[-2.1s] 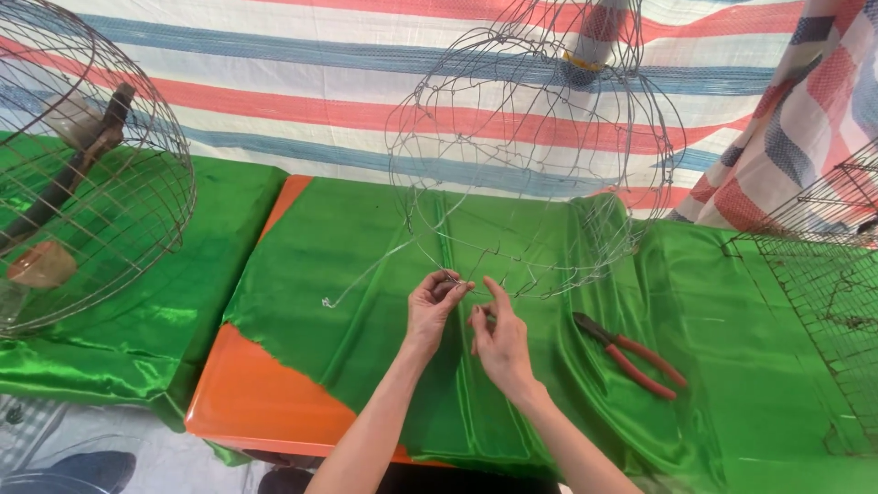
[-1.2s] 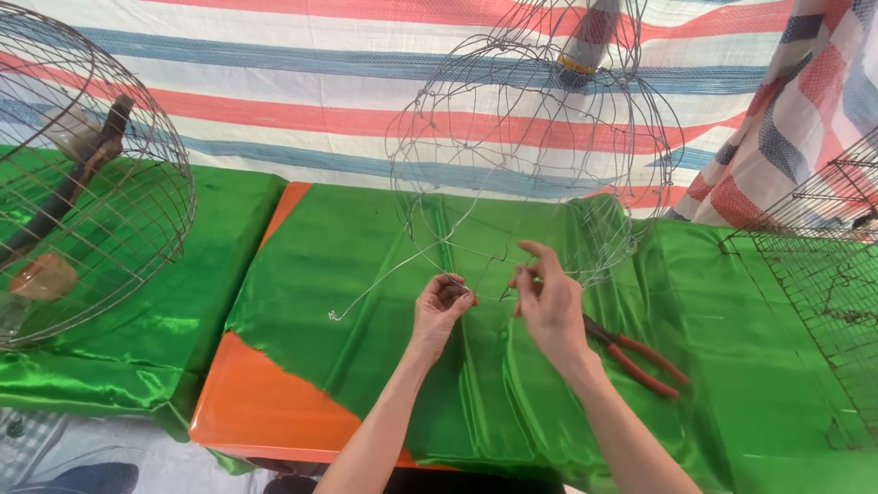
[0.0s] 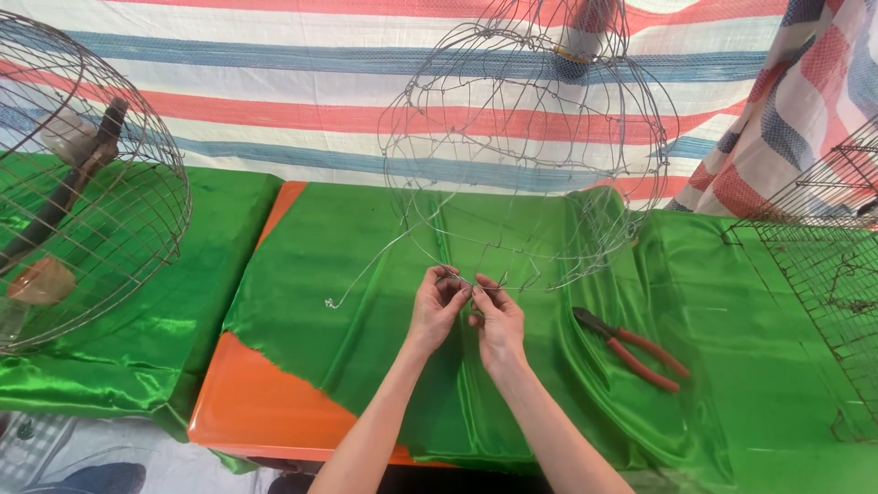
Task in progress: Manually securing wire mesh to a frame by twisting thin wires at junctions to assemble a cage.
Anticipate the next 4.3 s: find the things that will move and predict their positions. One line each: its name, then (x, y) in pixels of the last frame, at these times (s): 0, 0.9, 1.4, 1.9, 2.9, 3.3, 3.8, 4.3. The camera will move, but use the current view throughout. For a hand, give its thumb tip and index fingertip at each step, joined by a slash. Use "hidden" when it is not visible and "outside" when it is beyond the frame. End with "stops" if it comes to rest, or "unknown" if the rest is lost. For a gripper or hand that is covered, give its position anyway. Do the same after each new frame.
left hand: (473, 291)/(458, 270) (475, 291)/(462, 268) (459, 280)/(460, 265) (483, 278)/(488, 245) (489, 258)/(489, 249) (487, 247)/(497, 240) (501, 242)/(485, 253) (489, 254)/(494, 244)

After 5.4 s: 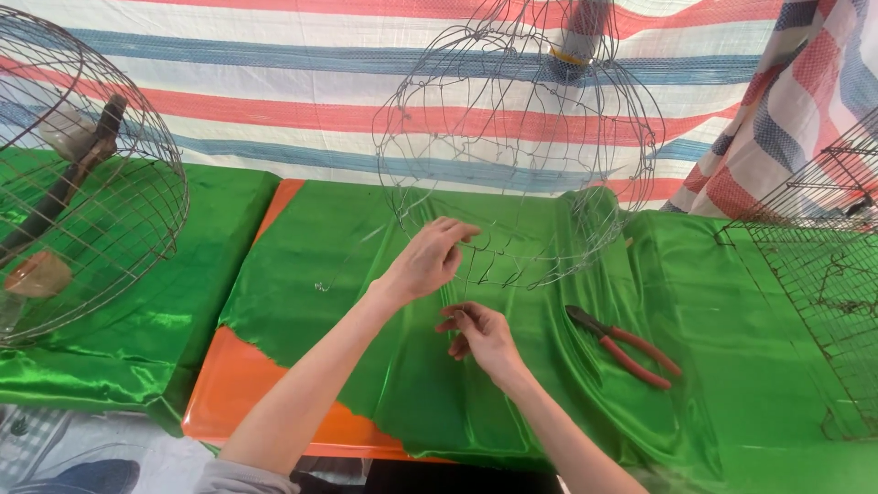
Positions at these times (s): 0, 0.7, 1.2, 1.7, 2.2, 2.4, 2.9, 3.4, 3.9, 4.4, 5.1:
left hand: (457, 250)/(480, 235) (454, 258)/(464, 260) (459, 261)/(468, 264) (460, 263)/(469, 265) (463, 263)/(464, 268) (469, 259)/(474, 246) (473, 294)/(476, 281) (466, 284)/(468, 284) (464, 279)/(462, 266) (463, 273)/(459, 265) (460, 270)/(457, 264)
right hand: (459, 314)/(445, 312) (501, 271)/(507, 260) (493, 271)/(493, 275) (492, 272)/(492, 276) (487, 272)/(489, 276) (490, 272)/(489, 268) (494, 262)/(485, 247) (498, 251)/(488, 240) (501, 246)/(489, 235) (501, 244)/(490, 230) (542, 288)/(537, 269)

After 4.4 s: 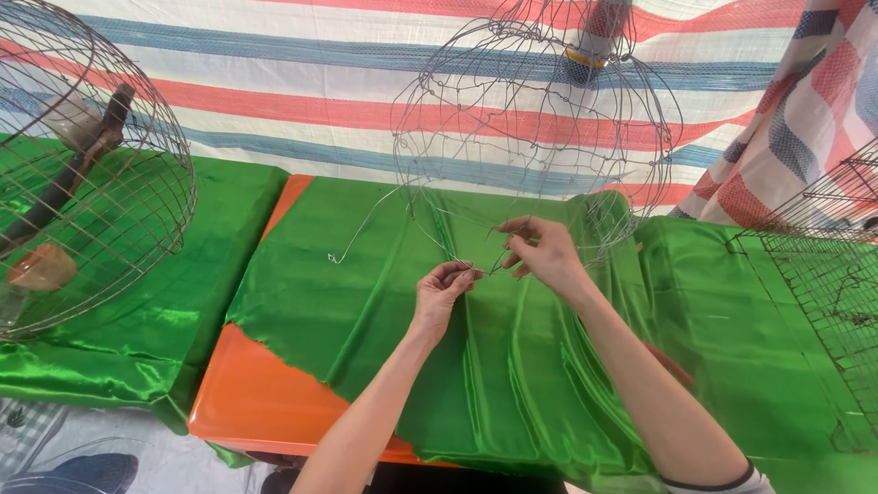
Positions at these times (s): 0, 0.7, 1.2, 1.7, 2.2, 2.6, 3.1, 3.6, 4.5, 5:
left hand: (473, 273)/(469, 264) (470, 269)/(466, 263) (467, 272)/(462, 265) (467, 270)/(462, 264) (468, 270)/(463, 264) (467, 269)/(462, 264) (468, 269)/(462, 265) (465, 269)/(459, 263) (469, 271)/(456, 259) (468, 267)/(451, 247)
right hand: (514, 244)/(502, 230) (553, 290)/(548, 270) (518, 277)/(514, 282) (522, 287)/(536, 270) (484, 275)/(480, 266) (488, 277)/(479, 274) (498, 281)/(488, 276) (504, 290)/(506, 261) (497, 293)/(498, 271) (508, 314)/(497, 303)

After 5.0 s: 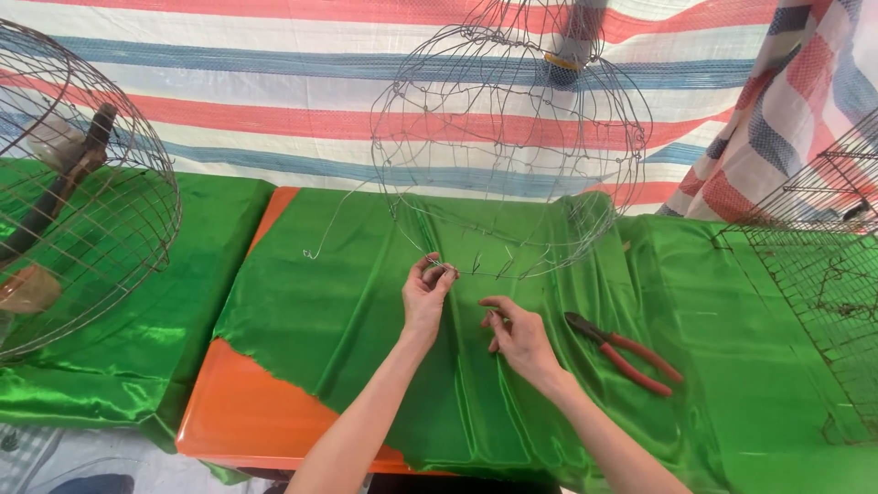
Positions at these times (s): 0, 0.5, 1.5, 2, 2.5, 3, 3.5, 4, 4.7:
right hand: (494, 318)/(484, 308) (484, 306)/(477, 300) (577, 246)/(576, 243) (596, 263)/(601, 252) (500, 255)/(506, 218) (484, 233)/(476, 228) (486, 229)/(480, 227) (488, 234)/(480, 227) (488, 221)/(477, 222)

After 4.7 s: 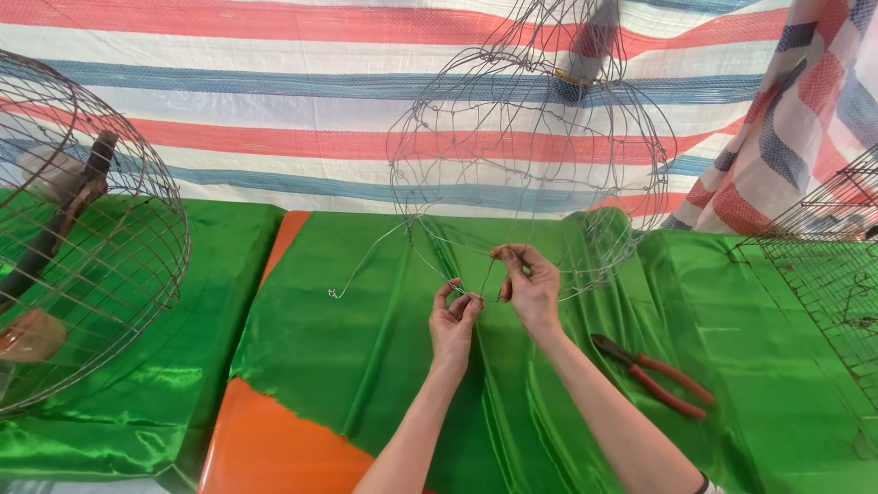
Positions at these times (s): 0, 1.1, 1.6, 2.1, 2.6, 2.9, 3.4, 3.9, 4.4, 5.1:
right hand: (508, 249)/(496, 250) (511, 238)/(498, 227) (528, 198)/(518, 201) (544, 167)/(522, 198) (548, 163)/(526, 198) (549, 164)/(526, 197) (535, 164)/(521, 185) (537, 167)/(527, 187) (540, 167)/(529, 188) (540, 173)/(520, 191)

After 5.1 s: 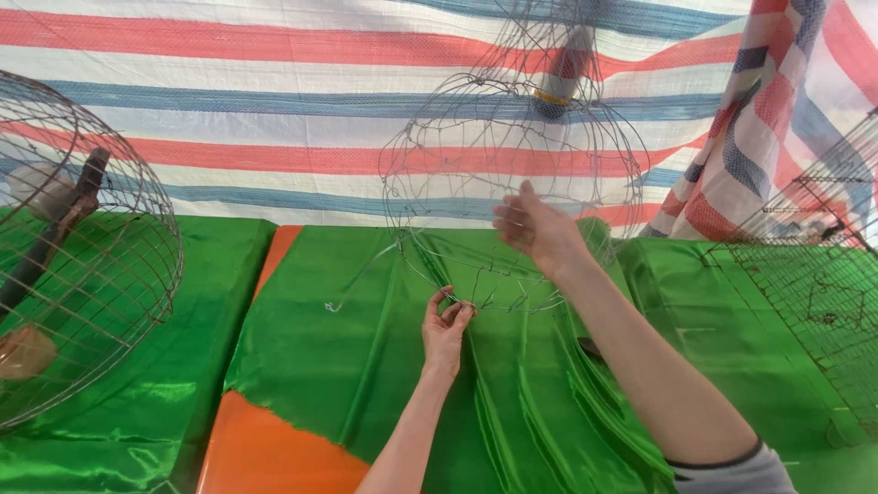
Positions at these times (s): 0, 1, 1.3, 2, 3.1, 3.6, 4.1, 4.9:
right hand: (524, 183)/(506, 201) (506, 283)/(505, 265) (543, 304)/(539, 291) (484, 312)/(482, 297) (531, 337)/(518, 334) (593, 297)/(613, 271) (592, 308)/(611, 268) (539, 329)/(532, 312)

